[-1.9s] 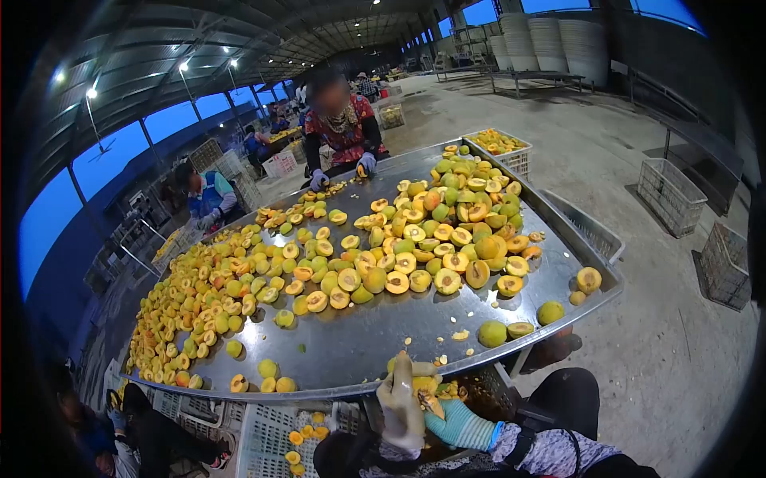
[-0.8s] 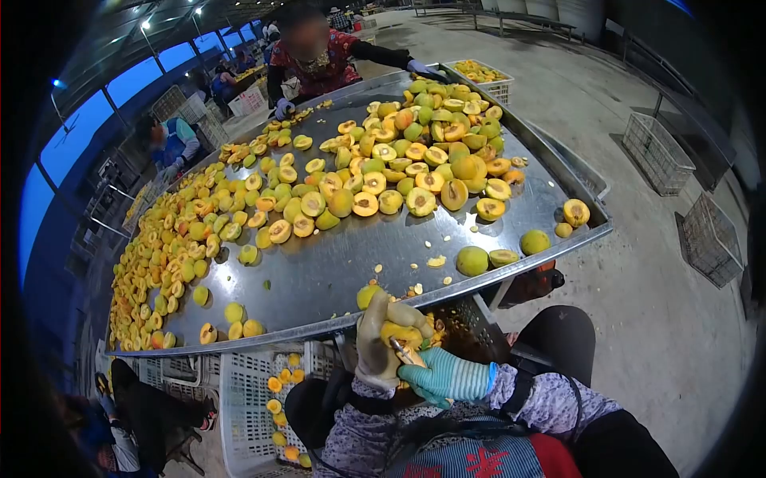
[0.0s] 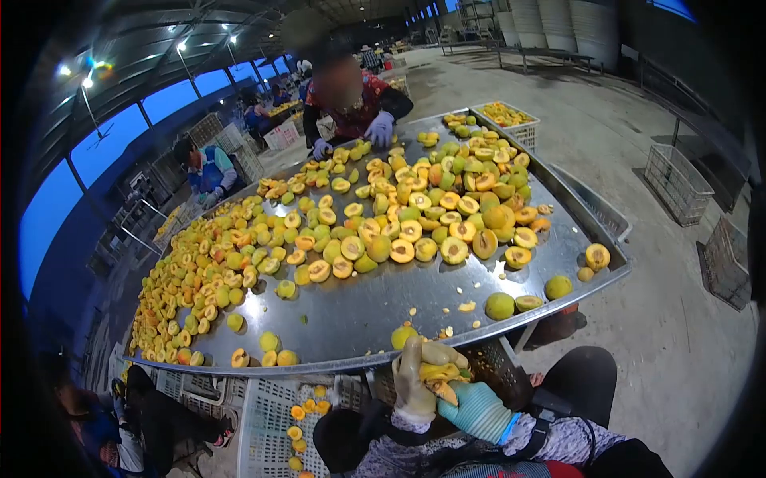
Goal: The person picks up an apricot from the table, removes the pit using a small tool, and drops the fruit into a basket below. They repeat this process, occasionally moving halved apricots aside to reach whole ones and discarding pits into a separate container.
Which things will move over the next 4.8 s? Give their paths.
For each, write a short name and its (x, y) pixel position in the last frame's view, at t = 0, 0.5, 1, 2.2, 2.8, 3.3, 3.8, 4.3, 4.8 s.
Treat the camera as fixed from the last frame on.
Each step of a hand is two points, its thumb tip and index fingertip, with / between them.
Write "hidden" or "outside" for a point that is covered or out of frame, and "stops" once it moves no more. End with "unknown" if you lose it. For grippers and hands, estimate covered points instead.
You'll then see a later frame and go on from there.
small wooden-handled pitting knife: (443, 391) (446, 397) (452, 398) (445, 403) (452, 402) (440, 389) (457, 390) (432, 381) (462, 371)
yellow apricot half: (438, 373) (438, 380) (448, 381) (450, 383) (416, 357) (423, 360) (304, 406) hidden hidden
greenish-yellow apricot half: (454, 251) (454, 251) (454, 251) (454, 251) (454, 251) (454, 251) (454, 251) (454, 251) (463, 269)
left hand: (412, 343)/(439, 362) (420, 345)/(441, 372) (436, 341)/(453, 376) (433, 354)/(459, 369) (384, 334)/(415, 335) (402, 351)/(416, 336) (283, 402)/(293, 382) (376, 288)/(373, 284) (468, 273)/(464, 254)
right hand: (438, 403)/(445, 398) (436, 416)/(441, 419) (439, 417)/(435, 415) (443, 430)/(433, 421) (460, 415)/(468, 406) (431, 406)/(435, 373) (454, 402)/(457, 388) (440, 394)/(444, 377) (474, 382)/(473, 367)

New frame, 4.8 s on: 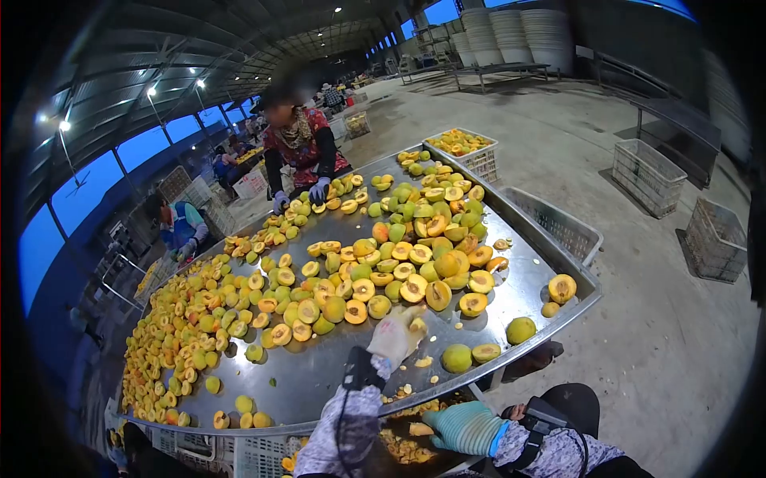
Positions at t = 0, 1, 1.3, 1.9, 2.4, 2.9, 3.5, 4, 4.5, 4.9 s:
small wooden-handled pitting knife: (419, 429) (377, 402) (383, 398) (374, 408) (373, 416) (377, 418) (382, 406) (378, 414) (382, 420) (387, 423)
greenish-yellow apricot half: (415, 325) (347, 394) (354, 397) (354, 402) (352, 408) (353, 410) (357, 400) (356, 406) (357, 412) (366, 415)
left hand: (420, 329)/(415, 309) (362, 391)/(338, 375) (359, 396)/(348, 375) (356, 394)/(350, 377) (315, 393)/(345, 389) (320, 397)/(346, 396) (330, 395)/(346, 371) (317, 385)/(364, 382) (342, 402)/(363, 389) (371, 395)/(364, 395)
right hand: (431, 439)/(430, 424) (372, 412)/(387, 400) (378, 410)/(393, 403) (369, 419)/(384, 409) (373, 424)/(375, 415) (376, 426)/(375, 415) (367, 413)/(369, 416) (372, 424)/(387, 413) (379, 429)/(389, 418) (377, 432)/(385, 422)

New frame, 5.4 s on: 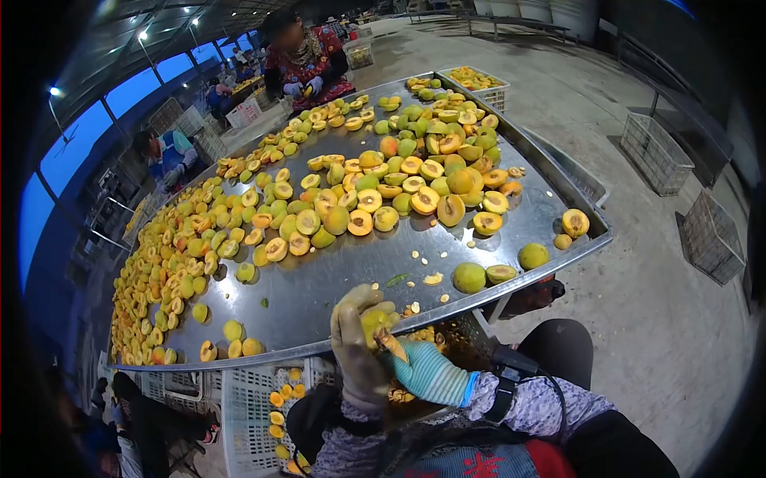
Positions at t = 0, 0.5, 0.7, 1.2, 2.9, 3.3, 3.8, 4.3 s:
small wooden-handled pitting knife: (390, 343) (391, 347) (393, 351) (396, 360) (397, 371) (400, 375) (408, 368) (418, 323)
greenish-yellow apricot half: (376, 325) (373, 332) (380, 333) (384, 344) (384, 358) (386, 357) (385, 360) (395, 334)
left hand: (352, 312)/(362, 288) (333, 303)/(381, 312) (348, 301)/(388, 317) (360, 307)/(397, 330) (348, 330)/(394, 342) (349, 330)/(394, 340) (351, 341)/(390, 343) (367, 320)/(378, 294)
right hand: (381, 355)/(384, 347) (380, 369)/(387, 380) (387, 366)/(393, 369) (386, 373)/(399, 391) (401, 393)/(383, 392) (386, 391)/(396, 384) (406, 378)/(422, 359) (396, 337)/(408, 320)

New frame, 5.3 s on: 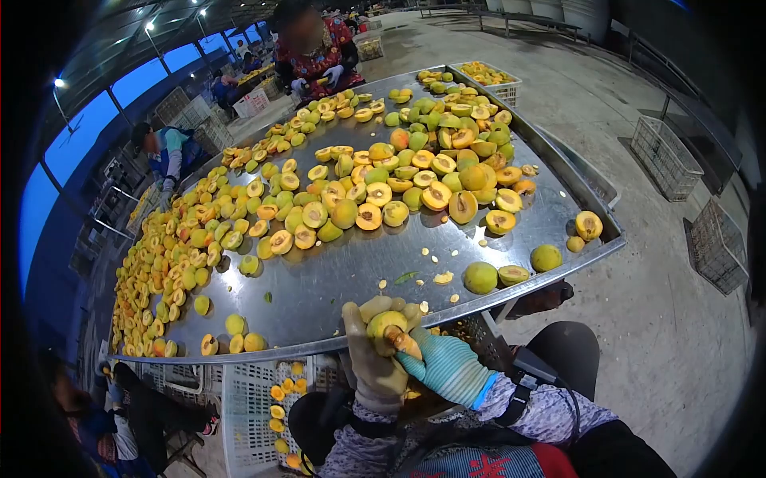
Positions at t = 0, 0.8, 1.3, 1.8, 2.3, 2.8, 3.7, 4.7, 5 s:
small wooden-handled pitting knife: (403, 342) (415, 347) (413, 350) (410, 361) (446, 335) (443, 362) (425, 319) (399, 345) (401, 353)
greenish-yellow apricot half: (387, 327) (400, 329) (403, 329) (399, 337) (303, 380) hidden hidden hidden hidden
large orange-yellow apricot half: (478, 178) (478, 178) (478, 178) (478, 178) (478, 178) (478, 178) (403, 305) (386, 326) (387, 332)
left hand: (358, 325)/(388, 307) (373, 316)/(400, 306) (367, 304)/(405, 311) (367, 305)/(407, 319) (260, 362)/(290, 349) (442, 266)/(427, 245) (406, 300)/(394, 281) (349, 307)/(378, 306) (354, 304)/(391, 312)
right hand: (395, 355)/(413, 340) (405, 359)/(408, 360) (401, 361)/(407, 370) (401, 374)/(412, 375) (444, 350)/(455, 341) (447, 372)/(457, 358) (423, 333)/(436, 325) (394, 356)/(401, 341) (394, 368)/(403, 358)

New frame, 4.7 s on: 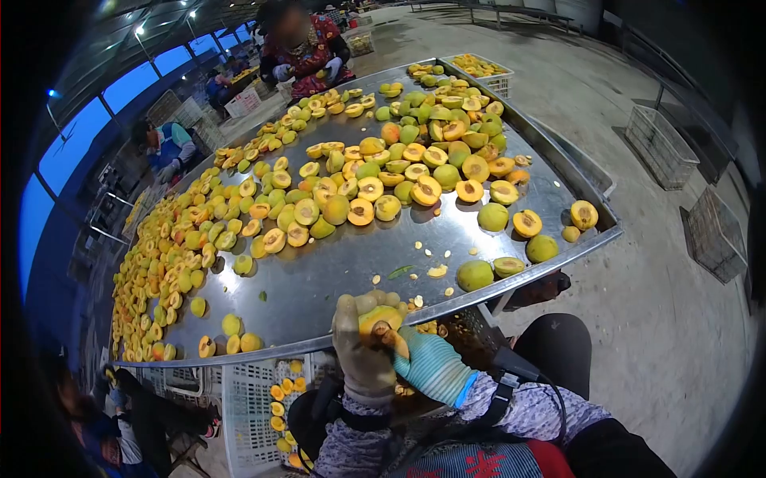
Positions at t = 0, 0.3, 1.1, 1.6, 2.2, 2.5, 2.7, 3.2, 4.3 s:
small wooden-handled pitting knife: (394, 341) (396, 349) (406, 363) (416, 371) (438, 363) (444, 341) (432, 354) (426, 349) (388, 328)
large orange-yellow apricot half: (379, 321) (381, 327) (402, 341) (415, 353) (377, 323) (287, 381) hidden hidden hidden
orange apricot half: (297, 234) (297, 234) (297, 234) (297, 234) (297, 234) (297, 234) (297, 234) (309, 232) (369, 314)
left hand: (340, 304)/(370, 301) (346, 300)/(384, 308) (376, 306)/(413, 329) (394, 315)/(426, 335) (335, 301)/(370, 297) (255, 367)/(276, 352) (238, 368)/(246, 372) (313, 238)/(298, 224) (339, 293)/(366, 285)
right hand: (389, 352)/(396, 337) (389, 364)/(398, 354) (400, 384)/(401, 391) (411, 400)/(409, 403) (441, 375)/(450, 362) (443, 355)/(456, 344) (427, 367)/(444, 353) (425, 361)/(433, 345) (388, 340)/(399, 330)

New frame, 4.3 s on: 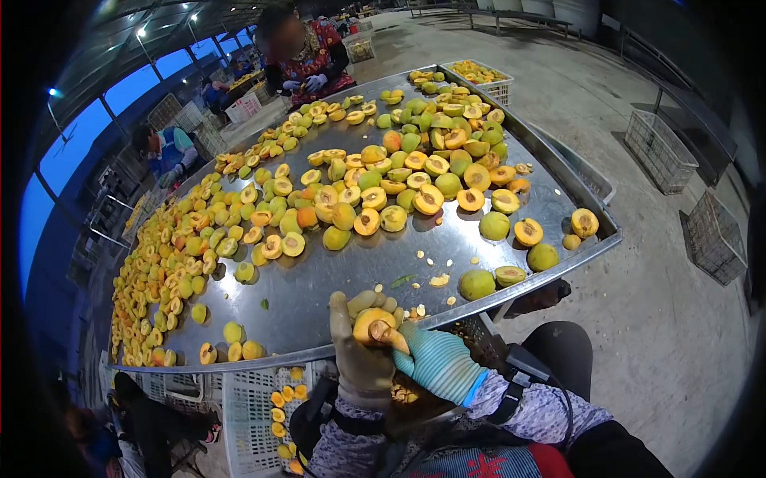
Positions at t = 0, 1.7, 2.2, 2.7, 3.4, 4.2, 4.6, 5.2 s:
small wooden-handled pitting knife: (391, 337) (401, 337) (442, 338) (427, 350) (428, 352) (424, 361) (422, 361) (414, 401)
orange apricot half: (373, 325) (415, 332) (448, 324) (426, 339) (425, 346) (422, 343) (406, 340) (393, 402)
left hand: (343, 304)/(370, 295) (383, 334)/(411, 317) (415, 282)/(429, 299) (392, 305)/(424, 318) (403, 320)/(416, 325) (388, 307)/(421, 320) (363, 310)/(396, 313) (375, 392)/(368, 353)
right hand: (391, 349)/(402, 339) (405, 361)/(407, 354) (442, 357)/(439, 350) (424, 367)/(430, 359) (427, 362)/(436, 343) (419, 373)/(429, 363) (419, 375)/(429, 362) (414, 418)/(426, 432)

